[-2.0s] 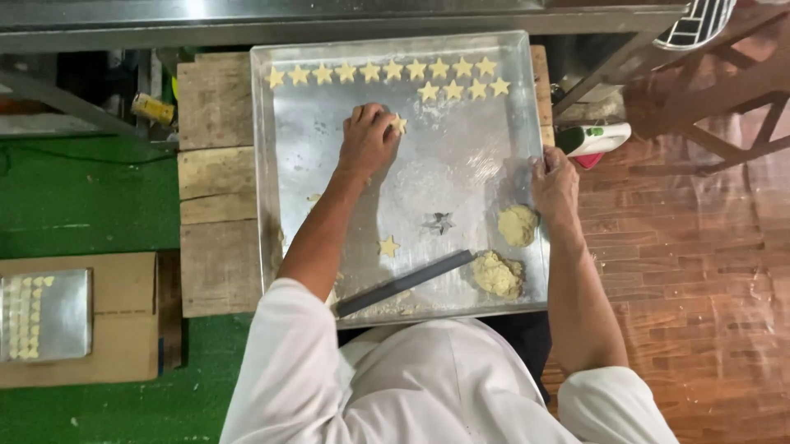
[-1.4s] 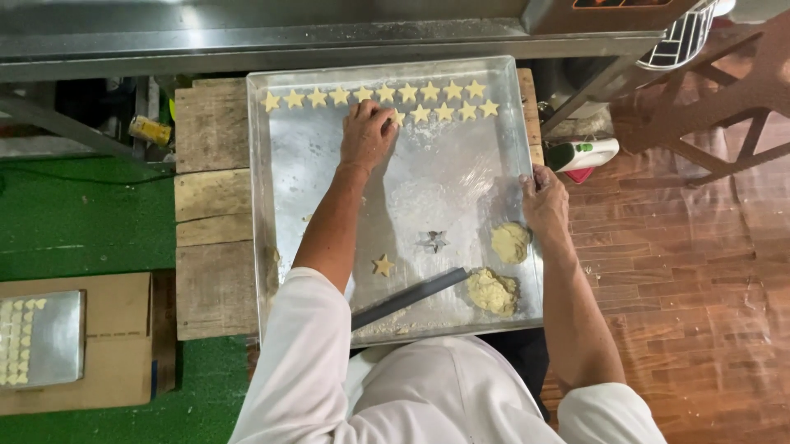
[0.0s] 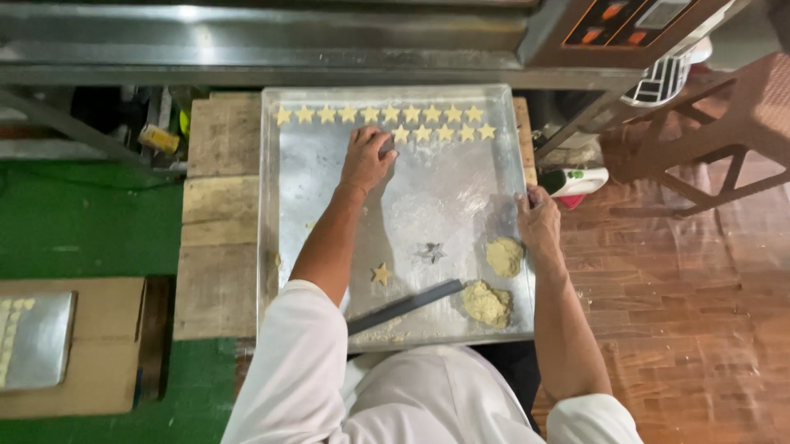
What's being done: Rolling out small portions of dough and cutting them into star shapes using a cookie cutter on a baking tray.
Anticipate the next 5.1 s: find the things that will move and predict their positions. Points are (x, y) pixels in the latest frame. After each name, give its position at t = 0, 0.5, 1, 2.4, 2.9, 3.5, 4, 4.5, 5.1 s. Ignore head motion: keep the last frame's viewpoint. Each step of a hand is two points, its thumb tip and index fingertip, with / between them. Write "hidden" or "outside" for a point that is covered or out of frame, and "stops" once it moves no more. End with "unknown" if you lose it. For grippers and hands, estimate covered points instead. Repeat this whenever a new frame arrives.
star-shaped dough cutout: (381, 274) (381, 274) (382, 273) (383, 274) (384, 276) (386, 279) (382, 186) (381, 176) (376, 175)
left hand: (395, 152)/(389, 137) (375, 261)/(389, 254) (383, 280)/(379, 266) (382, 281)/(379, 276) (384, 282)/(384, 279) (385, 285)/(385, 260) (375, 188)/(377, 181) (378, 178)/(384, 169) (364, 185)/(370, 174)

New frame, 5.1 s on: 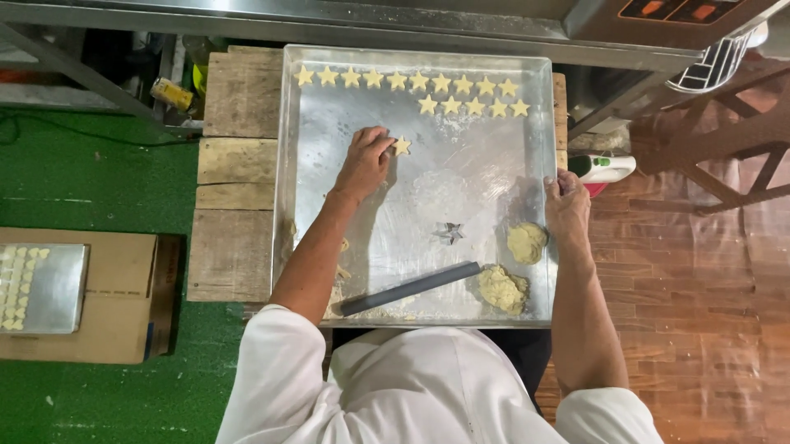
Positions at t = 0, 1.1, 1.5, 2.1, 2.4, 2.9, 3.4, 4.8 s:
star-shaped dough cutout: (401, 146) (406, 103) stops
handful of dough scraps: (329, 253) (329, 253) (329, 253) (329, 253) (336, 251) (332, 221) (332, 214) (369, 208)
left hand: (387, 155)/(393, 143) (399, 104)/(398, 104) (401, 103)/(399, 102) (353, 178)/(352, 187) (333, 272)/(343, 215) (350, 188)/(357, 179) (275, 252)/(287, 232) (364, 216)/(373, 200)
right hand: (550, 179)/(552, 171) (547, 179)/(549, 171) (549, 179)/(553, 170) (558, 177)/(559, 167) (560, 176)/(560, 168) (553, 176)/(558, 169) (555, 178)/(555, 172) (375, 224)/(370, 187)

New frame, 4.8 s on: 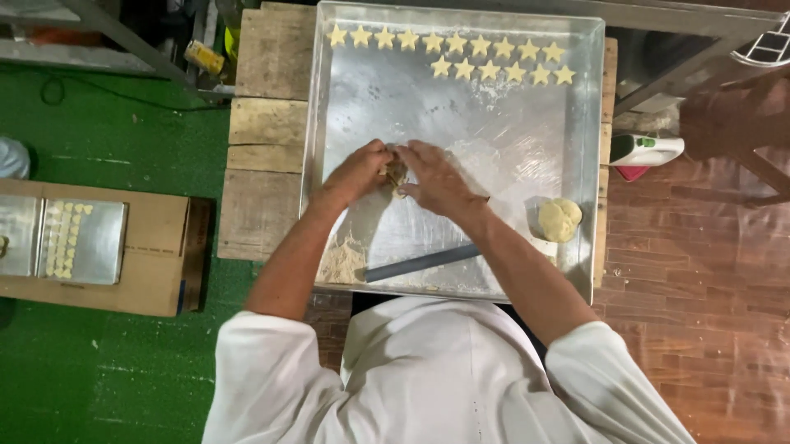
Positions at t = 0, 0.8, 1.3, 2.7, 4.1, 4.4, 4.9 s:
handful of dough scraps: (395, 174) (445, 165) (413, 180) (507, 216) (494, 215) (481, 220) (482, 221)
left hand: (390, 183)/(400, 166) (450, 149)/(450, 141) (386, 144)/(408, 147) (507, 198)/(504, 157) (480, 212)/(485, 182) (495, 225)/(496, 217) (484, 237)/(475, 193)
right hand: (401, 191)/(397, 153) (475, 168)/(473, 153) (507, 189)/(505, 168) (546, 187)/(501, 169) (476, 212)/(476, 199) (483, 225)/(477, 213) (478, 227)/(484, 212)

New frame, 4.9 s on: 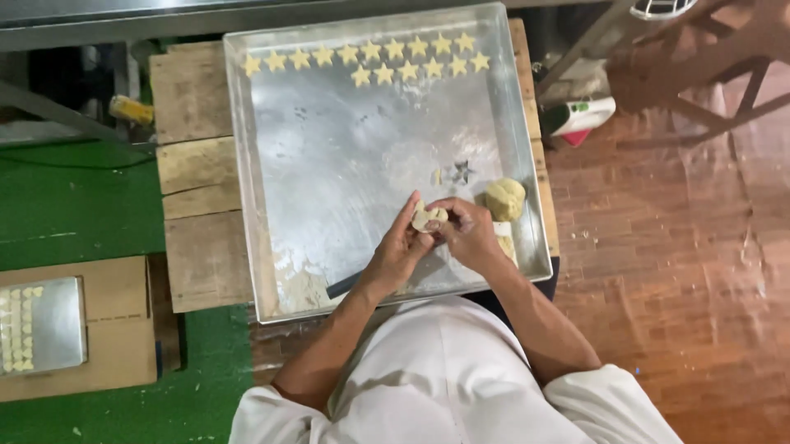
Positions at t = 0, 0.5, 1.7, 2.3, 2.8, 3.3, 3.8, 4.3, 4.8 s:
handful of dough scraps: (427, 218) (421, 206) (490, 242) (487, 238) (441, 245) (424, 253) (399, 231) (332, 220) (360, 208)
left hand: (430, 234)/(415, 193) (413, 201)/(418, 194) (490, 261)/(498, 255) (477, 225)/(478, 210) (455, 263)/(433, 213) (422, 263)/(417, 249) (404, 240)/(394, 212) (332, 221)/(335, 216) (361, 213)/(353, 191)
right hand: (428, 224)/(430, 208) (498, 239)/(496, 225) (521, 261)/(507, 247) (507, 246)/(517, 225) (437, 262)/(446, 229) (420, 249)/(426, 231) (401, 246)/(406, 217) (431, 186)/(421, 174) (378, 216)/(376, 186)

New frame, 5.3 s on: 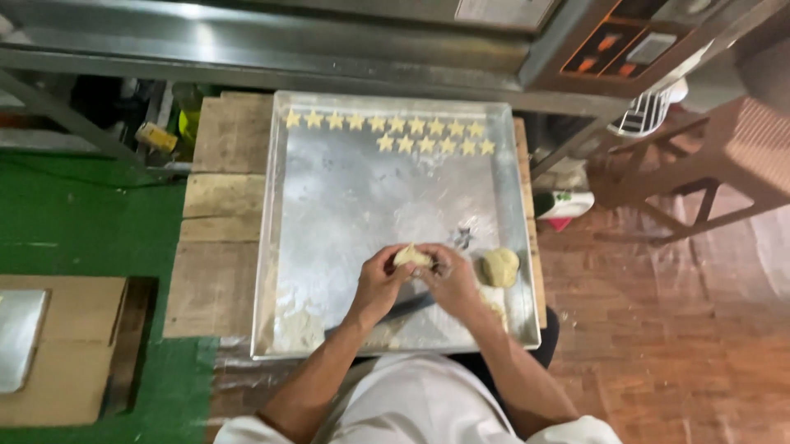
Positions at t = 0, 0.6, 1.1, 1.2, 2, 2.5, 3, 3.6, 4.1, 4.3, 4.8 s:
handful of dough scraps: (412, 258) (396, 243) (397, 242) (395, 242) (397, 239) (404, 225) (404, 242) (409, 227) (400, 239) (402, 227) (405, 236)
left hand: (415, 263)/(411, 247) (389, 244)/(385, 230) (388, 232)/(383, 219) (404, 256)/(381, 224) (379, 239)/(390, 232) (385, 216)/(398, 209) (393, 217)/(402, 249) (404, 228)/(408, 214) (392, 224)/(404, 241) (385, 227)/(404, 229) (406, 241)/(399, 216)
right hand: (413, 268)/(419, 246) (394, 261)/(408, 222) (404, 254)/(413, 240) (401, 256)/(410, 244) (390, 250)/(398, 230) (395, 242)/(415, 199) (401, 248)/(410, 246) (409, 243)/(418, 215) (412, 239)/(404, 250) (417, 227)/(416, 213) (410, 245)/(413, 229)

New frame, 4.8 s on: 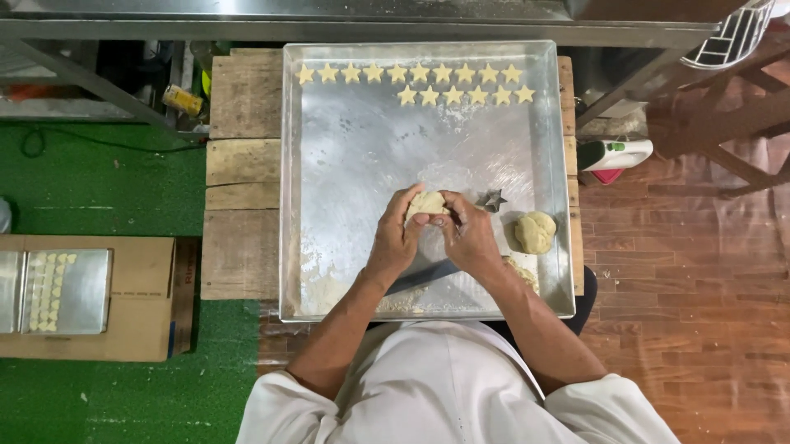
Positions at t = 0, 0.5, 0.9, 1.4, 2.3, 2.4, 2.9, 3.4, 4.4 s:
handful of dough scraps: (426, 205) (422, 200) (424, 215) (439, 210) (421, 215) (425, 218) (424, 216) (439, 216) (421, 217)
left hand: (426, 212)/(420, 183) (393, 186)/(408, 188) (412, 187)/(423, 217) (434, 225)/(434, 213) (416, 224)/(422, 215) (413, 208)/(424, 217) (400, 189)/(421, 214) (414, 194)/(426, 185) (399, 170)/(421, 171)
right hand: (431, 214)/(435, 195) (441, 196)/(431, 180) (426, 218)/(427, 212) (444, 218)/(446, 191) (425, 216)/(424, 216) (427, 216)/(425, 220) (421, 239)/(439, 187) (438, 229)/(447, 212) (432, 219)/(439, 185)

